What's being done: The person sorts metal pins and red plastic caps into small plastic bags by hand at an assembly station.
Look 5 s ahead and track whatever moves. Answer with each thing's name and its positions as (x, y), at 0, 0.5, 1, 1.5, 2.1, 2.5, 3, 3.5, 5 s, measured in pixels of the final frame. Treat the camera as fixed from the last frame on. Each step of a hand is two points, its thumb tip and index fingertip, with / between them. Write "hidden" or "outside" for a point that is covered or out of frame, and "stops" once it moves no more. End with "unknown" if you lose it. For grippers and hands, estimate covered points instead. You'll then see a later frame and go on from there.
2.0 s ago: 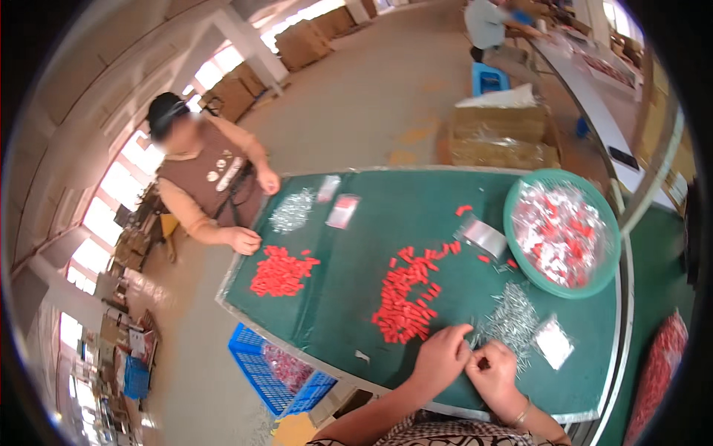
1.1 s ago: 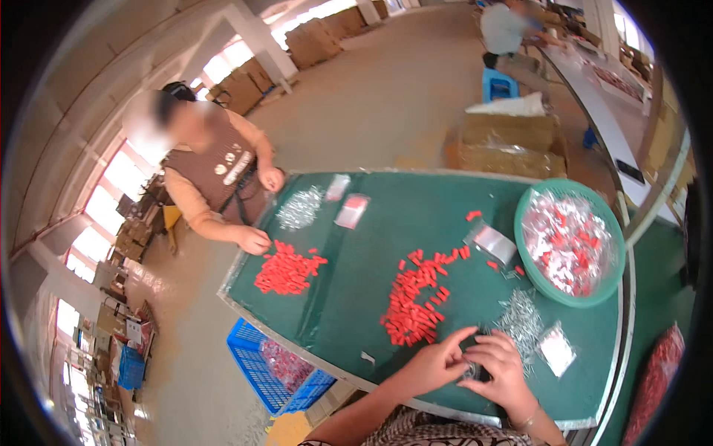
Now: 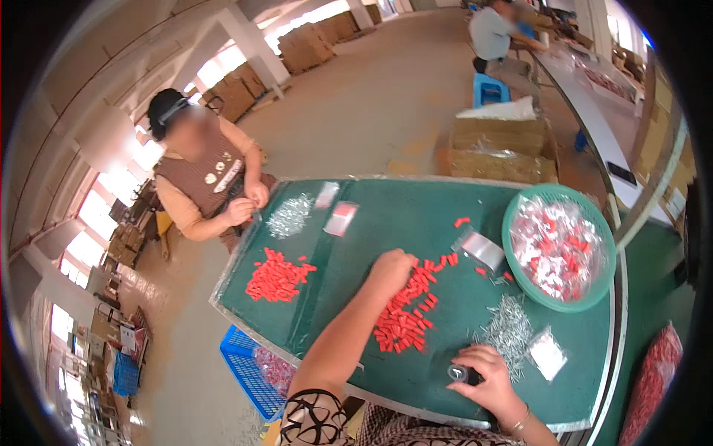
small clear zip bag: (458, 374) (461, 358) (459, 357) (448, 378) (451, 375) (460, 364) (466, 355) stops
small bunch of red plastic caps: (412, 262) (453, 357) (461, 359) (451, 379) (454, 376) (462, 366) (468, 358) stops
pinch of metal pins: hidden hidden hidden hidden (470, 314) (457, 311) (447, 334) (462, 351) hidden
left hand: (405, 269)/(407, 266) (452, 358)/(459, 353) (444, 350)/(456, 342) (478, 331)/(487, 311) (469, 316)/(470, 313) (456, 312)/(459, 312) (446, 341)/(450, 331) (447, 358)/(460, 348) (445, 360)/(466, 344)
right hand: (448, 388)/(457, 363) (447, 375)/(461, 346) (447, 374)/(459, 347) (438, 397)/(446, 368) (440, 393)/(449, 365) (447, 382)/(459, 355) (454, 371)/(467, 347) stops

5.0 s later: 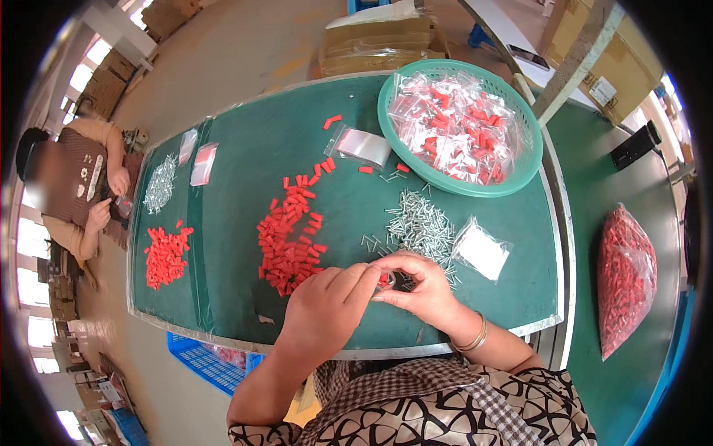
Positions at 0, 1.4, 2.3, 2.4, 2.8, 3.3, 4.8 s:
left hand: (355, 294)/(374, 269) (375, 291)/(371, 283) (367, 283)/(365, 279) (368, 282)/(367, 279) (363, 281)/(361, 280) (367, 279)/(365, 277) (357, 254)/(360, 253)
right hand: (373, 302)/(374, 268) (375, 290)/(379, 263) (383, 284)/(385, 281) (383, 281)/(387, 280) (386, 280)/(389, 280) (385, 279)/(388, 279) (390, 286)/(379, 269)

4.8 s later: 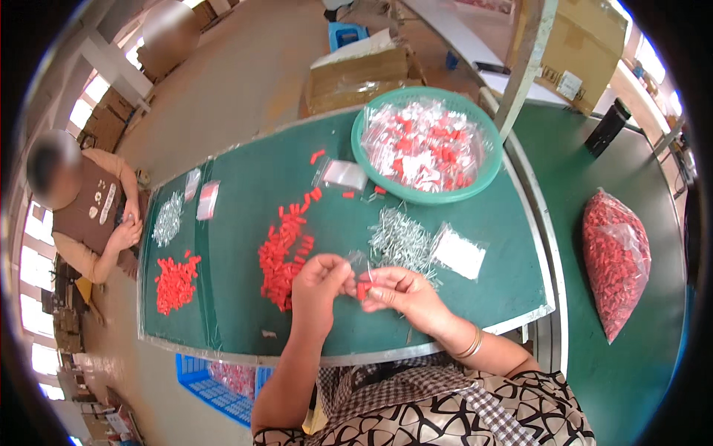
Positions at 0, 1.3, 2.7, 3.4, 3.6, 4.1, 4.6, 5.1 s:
stack of small zip bags: (459, 253) (454, 250) (459, 261) (420, 262) (402, 258) (328, 278) (337, 353) (293, 410)
clear plastic outer wrapper: (458, 251) (451, 248) (460, 261) (424, 263) (422, 261) (413, 270) (327, 331) (293, 400)
left hand: (341, 265)/(344, 265) (366, 311)/(364, 306) (443, 268)/(445, 258) (401, 266)/(401, 257) (380, 263)/(382, 256) (312, 289)/(322, 270) (319, 359)/(323, 342) (292, 411)/(288, 405)
right hand: (373, 292)/(362, 278) (449, 274)/(466, 230) (465, 265)/(470, 237) (440, 251)/(427, 251) (439, 249)/(423, 249) (436, 256)/(427, 251) (349, 321)/(341, 315) (330, 379)/(322, 373)

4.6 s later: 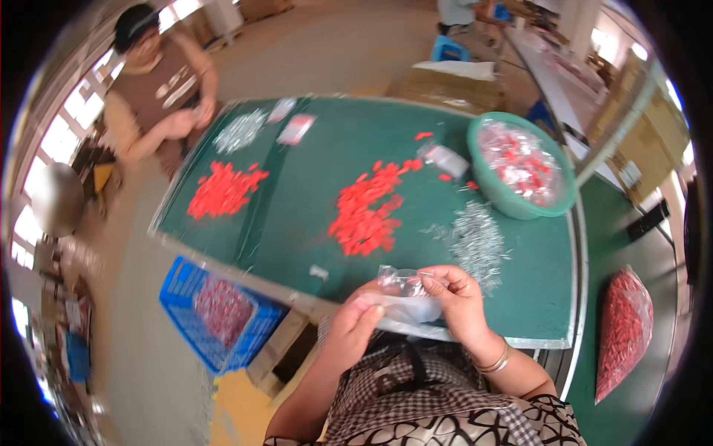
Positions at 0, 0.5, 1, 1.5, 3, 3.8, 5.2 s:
stack of small zip bags: (403, 309) (277, 365) (287, 356) (360, 315) (514, 264) (529, 251) (491, 266)
clear plastic outer wrapper: (403, 283) (282, 355) hidden hidden hidden hidden hidden
small clear zip bag: hidden hidden hidden hidden hidden (469, 247) (464, 265)
left hand: (379, 309)/(391, 294) (274, 367)/(273, 359) (285, 361)/(287, 357) (351, 310)/(353, 300) (497, 270)/(492, 266) (455, 246)/(458, 237) (455, 260)/(457, 259)
right hand: (426, 282)/(419, 274) (370, 339)/(361, 330) (374, 348)/(368, 341) (335, 347)/(333, 283) (514, 253)/(514, 245) (536, 239)/(529, 228) (467, 267)/(471, 273)

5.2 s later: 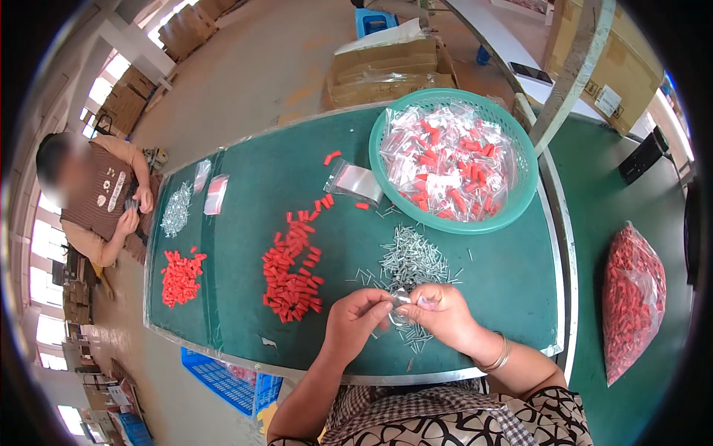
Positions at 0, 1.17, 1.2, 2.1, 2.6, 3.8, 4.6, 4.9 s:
stack of small zip bags: (428, 301) (433, 300) (432, 299) (428, 309) (421, 314) (420, 319) (427, 317) (435, 311)
small clear zip bag: (396, 309) (401, 310) (399, 309) (402, 304) (400, 305) (399, 309) (404, 318) (409, 314)
left hand: (385, 305)/(388, 302) (393, 300)/(395, 297) (391, 298)/(393, 296) (396, 305)/(394, 301) (393, 304)/(393, 304) (390, 311)/(379, 264) (390, 332)/(398, 320) (375, 312)/(375, 302)
right hand: (398, 312)/(405, 315) (404, 304)/(410, 310) (405, 302)/(407, 308) (411, 307)/(408, 304) (409, 308)/(408, 307) (404, 331)/(392, 294) (399, 338)/(394, 306) (405, 335)/(399, 305)

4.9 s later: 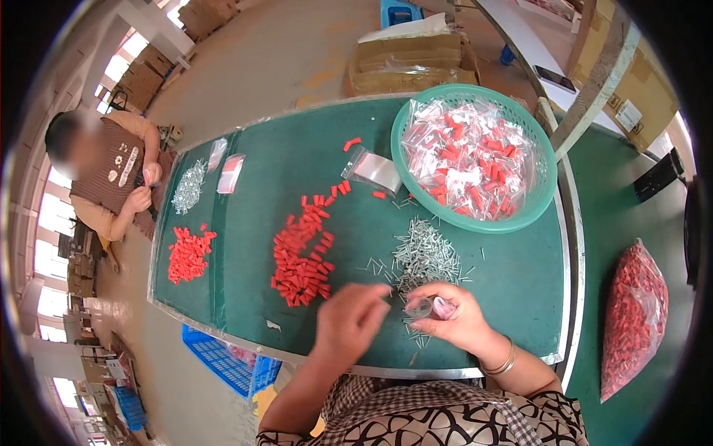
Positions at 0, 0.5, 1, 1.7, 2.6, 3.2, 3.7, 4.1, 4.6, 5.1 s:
pinch of metal pins: (374, 266) (374, 266) (374, 266) (374, 266) (374, 256) (388, 292) hidden hidden hidden hidden
left hand: (384, 304)/(385, 294) (369, 270)/(372, 255) (368, 273)/(371, 262) (355, 272)/(357, 257) (366, 263)/(365, 259) (386, 296)/(388, 283) (316, 241)/(320, 230) (319, 247)/(325, 238) (321, 245)/(323, 239) (328, 243)/(335, 234)

